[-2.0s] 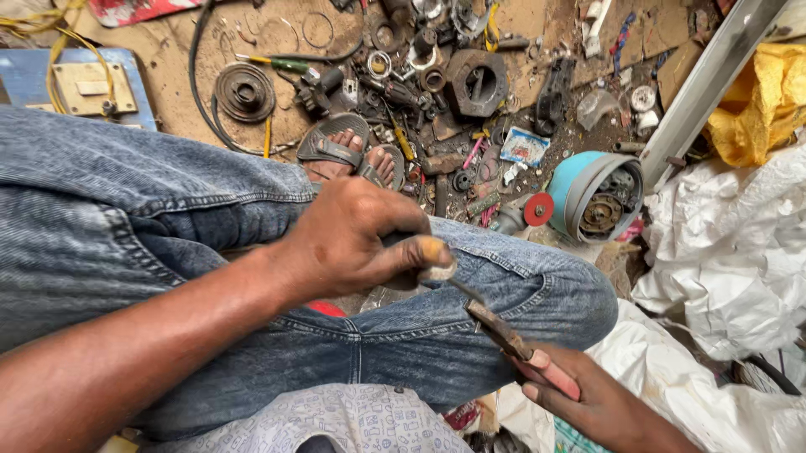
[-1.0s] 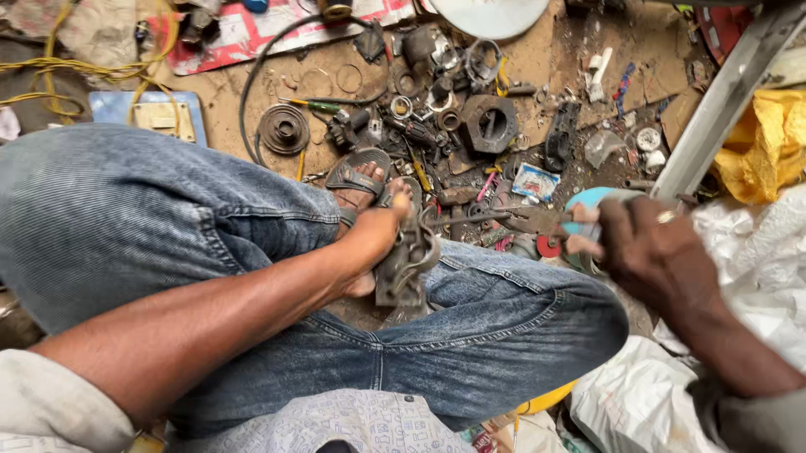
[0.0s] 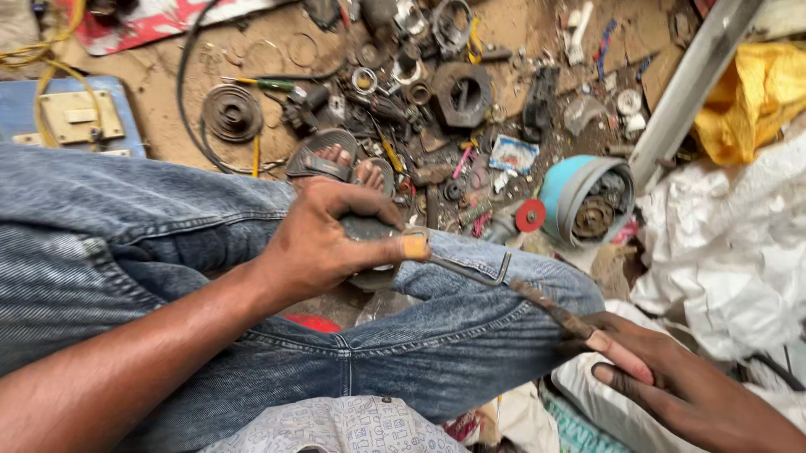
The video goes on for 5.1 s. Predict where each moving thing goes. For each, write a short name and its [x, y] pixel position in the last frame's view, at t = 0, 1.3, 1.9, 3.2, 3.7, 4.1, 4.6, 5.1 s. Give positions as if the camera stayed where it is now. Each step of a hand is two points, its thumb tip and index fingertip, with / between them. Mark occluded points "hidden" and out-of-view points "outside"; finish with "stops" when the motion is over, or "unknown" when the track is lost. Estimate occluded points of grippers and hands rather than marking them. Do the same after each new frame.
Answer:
grey metal bracket assembly: [375, 245] [384, 256] [381, 260] [395, 264] [384, 269] [405, 261] [411, 267] [388, 290]
L-shaped hex key: [469, 273] [460, 240] [465, 250] [470, 251] [466, 237] [490, 285] [488, 292] [469, 255]
pink-handled pliers: [582, 330] [571, 264] [596, 279] [553, 294] [579, 251] [590, 333] [580, 320] [590, 266]
left hand: [409, 253]/[399, 237] [409, 198]/[408, 233] [422, 238]/[416, 233] [424, 256]/[420, 247] [423, 238]/[421, 249] [426, 292]/[427, 253] [430, 298]/[432, 254] [419, 231]/[418, 269]
right hand: [606, 374]/[591, 334] [615, 280]/[614, 261] [623, 325]/[621, 283] [582, 336]/[580, 301] [636, 280]/[624, 258] [617, 364]/[598, 336] [605, 354]/[586, 331] [627, 268]/[614, 247]

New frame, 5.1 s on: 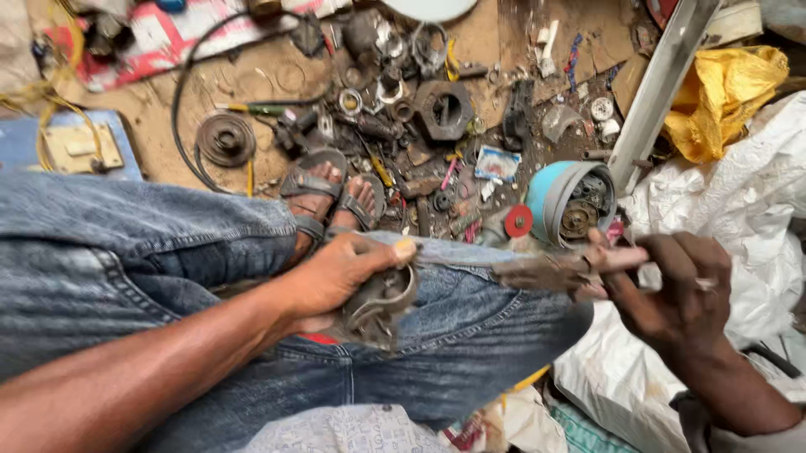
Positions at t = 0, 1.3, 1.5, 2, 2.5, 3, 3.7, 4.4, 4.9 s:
grey metal bracket assembly: [378, 302] [395, 271] [392, 269] [369, 318] [382, 294] [383, 290] [368, 300] [375, 288] [385, 275]
L-shaped hex key: [456, 263] [472, 285] [467, 276] [469, 280] [474, 284] [470, 286] [446, 263] [454, 271] [467, 280]
pink-handled pliers: [573, 271] [553, 327] [548, 312] [570, 260] [586, 300] [576, 313] [560, 279] [573, 314] [556, 319]
left hand: [408, 241]/[407, 279] [421, 295]/[419, 260] [420, 286]/[415, 264] [406, 257]/[402, 296] [418, 272]/[412, 272] [416, 278]/[409, 266] [400, 243]/[394, 280] [405, 262]/[397, 269] [418, 280]/[407, 261]
right hand: [608, 271]/[596, 251] [592, 358]/[557, 331] [598, 350]/[566, 313] [612, 251]/[610, 232] [622, 339]/[595, 302] [613, 345]/[592, 317] [617, 283]/[614, 264] [617, 354]/[582, 315] [610, 355]/[562, 323]

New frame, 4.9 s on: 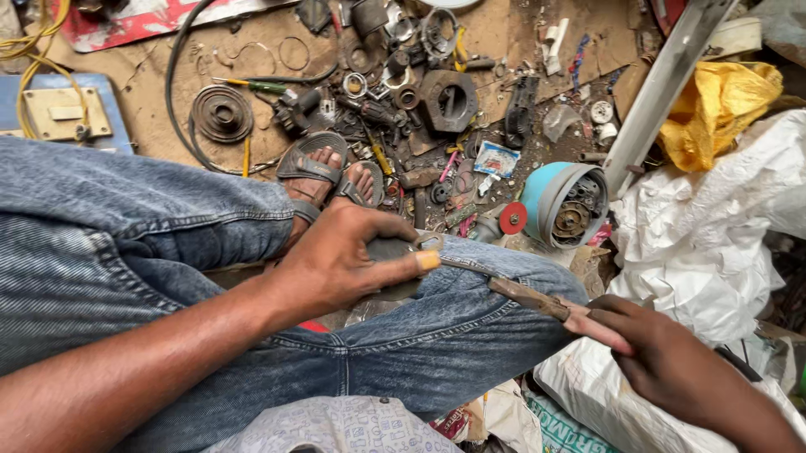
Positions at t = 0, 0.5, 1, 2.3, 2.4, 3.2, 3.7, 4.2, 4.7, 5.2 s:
grey metal bracket assembly: [390, 258] [387, 297] [384, 257] [378, 266] [377, 266] [395, 252] [382, 310] [381, 265] [385, 268] [372, 293]
L-shaped hex key: [470, 267] [481, 271] [474, 278] [465, 241] [465, 246] [469, 270] [479, 288] [465, 278] [462, 276] [458, 262]
pink-handled pliers: [559, 311] [595, 272] [577, 320] [584, 267] [589, 275] [551, 317] [601, 276] [574, 317] [563, 312] [575, 298]
left hand: [426, 265]/[413, 244] [432, 245]/[420, 281] [415, 271]/[406, 251] [412, 224]/[403, 249] [416, 225]/[405, 247] [418, 269]/[412, 242] [428, 259]/[416, 295] [413, 259]/[400, 257] [424, 257]/[411, 252] [413, 240]/[401, 270]
right hand: [611, 349]/[564, 315] [633, 260]/[629, 252] [614, 353]/[590, 321] [636, 285]/[621, 275] [635, 297]/[617, 271] [592, 354]/[563, 318] [644, 263]/[649, 255] [608, 345]/[590, 314] [615, 355]/[577, 317] [625, 304]/[618, 292]

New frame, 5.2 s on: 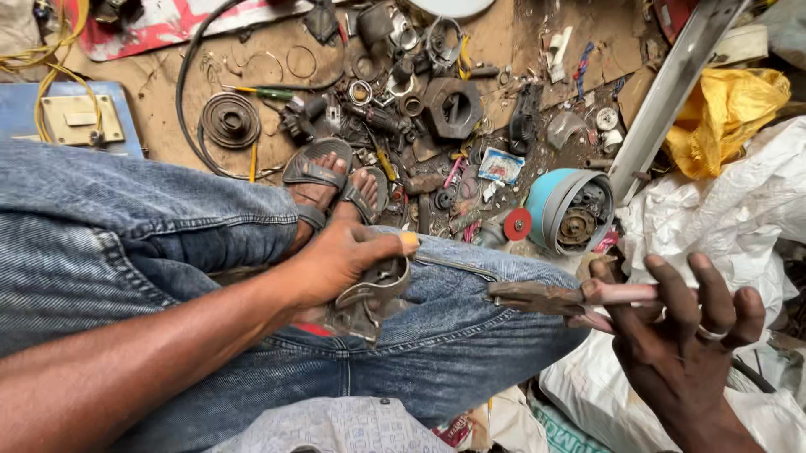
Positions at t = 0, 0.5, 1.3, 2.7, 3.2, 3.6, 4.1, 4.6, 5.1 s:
grey metal bracket assembly: [369, 297] [372, 270] [368, 300] [363, 282] [372, 265] [372, 266] [362, 286] [363, 285] [354, 231]
L-shaped hex key: [456, 266] [458, 267] [461, 274] [458, 257] [456, 270] [455, 271] [449, 261] [460, 268] [444, 206]
pink-handled pliers: [573, 301] [570, 319] [586, 296] [576, 288] [561, 318] [553, 324] [561, 291] [573, 276] [453, 182]
left hand: [410, 244]/[397, 274] [407, 255]/[393, 248] [416, 244]/[402, 278] [406, 237]/[393, 264] [399, 261]/[389, 243] [406, 261]/[394, 248] [404, 235]/[392, 261] [402, 236]/[407, 267] [387, 213]/[381, 209]
right hand: [624, 306]/[616, 294] [615, 360]/[582, 316] [624, 291]/[628, 277] [613, 309]/[623, 296] [597, 357]/[577, 315] [586, 358]/[558, 316] [610, 328]/[601, 294] [608, 275]/[599, 261] [479, 217]/[465, 193]

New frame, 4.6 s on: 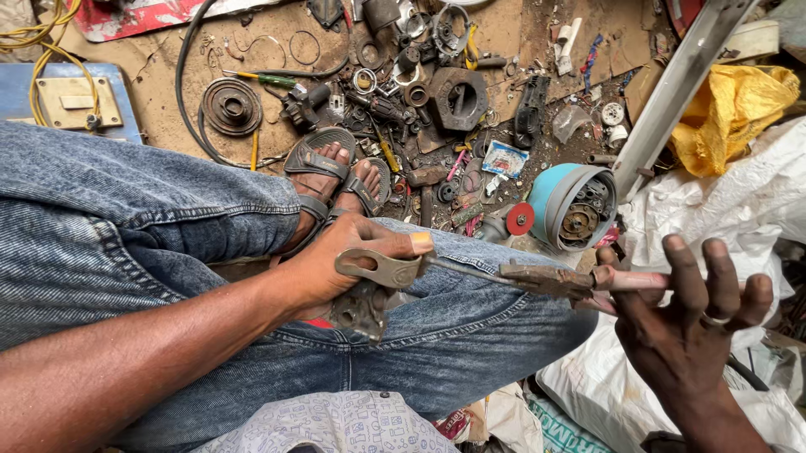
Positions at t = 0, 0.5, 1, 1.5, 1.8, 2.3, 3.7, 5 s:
grey metal bracket assembly: [371, 287] [363, 233] [374, 233] [404, 231] [396, 234] [376, 246] [364, 270] [377, 239]
L-shaped hex key: [469, 271] [454, 210] [450, 216] [474, 219] [459, 210] [450, 198] [441, 225] [445, 225]
pink-handled pliers: [584, 283] [463, 184] [426, 176] stops
left hand: [412, 239]/[415, 269] [397, 216]/[391, 212] [403, 260]/[397, 214] [434, 264]/[420, 214] [424, 242]/[409, 219] [412, 207]/[409, 212] [408, 228]/[403, 243] [403, 245]/[391, 215]
right hand: [619, 281]/[611, 267] [488, 219]/[475, 194] [524, 178]/[497, 158] [499, 219]/[475, 213] [478, 213]/[476, 203] [490, 233]/[463, 179] [473, 224]/[466, 207] [471, 245]/[454, 217]

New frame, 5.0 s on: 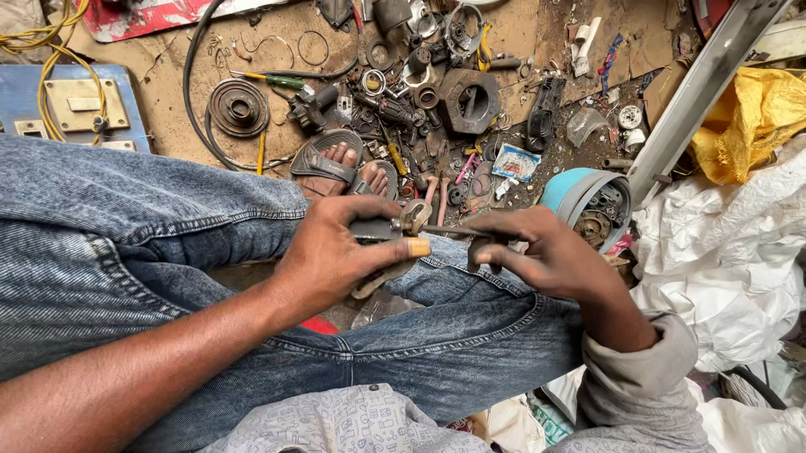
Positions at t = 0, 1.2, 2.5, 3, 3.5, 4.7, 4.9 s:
grey metal bracket assembly: [385, 242] [378, 283] [377, 273] [378, 283] [385, 251] [396, 239] [393, 238]
L-shaped hex key: [453, 230] [453, 233] [459, 226] [456, 234] [460, 230] [478, 219] [477, 231]
left hand: [410, 249]/[400, 219] [409, 237]/[407, 256] [408, 229]/[408, 245] [410, 232]/[413, 251] [412, 245]/[400, 226] [423, 257]/[414, 223] [420, 260]/[410, 225]
right hand: [479, 252]/[463, 223] [493, 235]/[483, 226] [492, 225]/[514, 181] [504, 235]/[489, 223] [491, 254]/[476, 229] [521, 218]/[517, 175] [507, 232]/[483, 200]

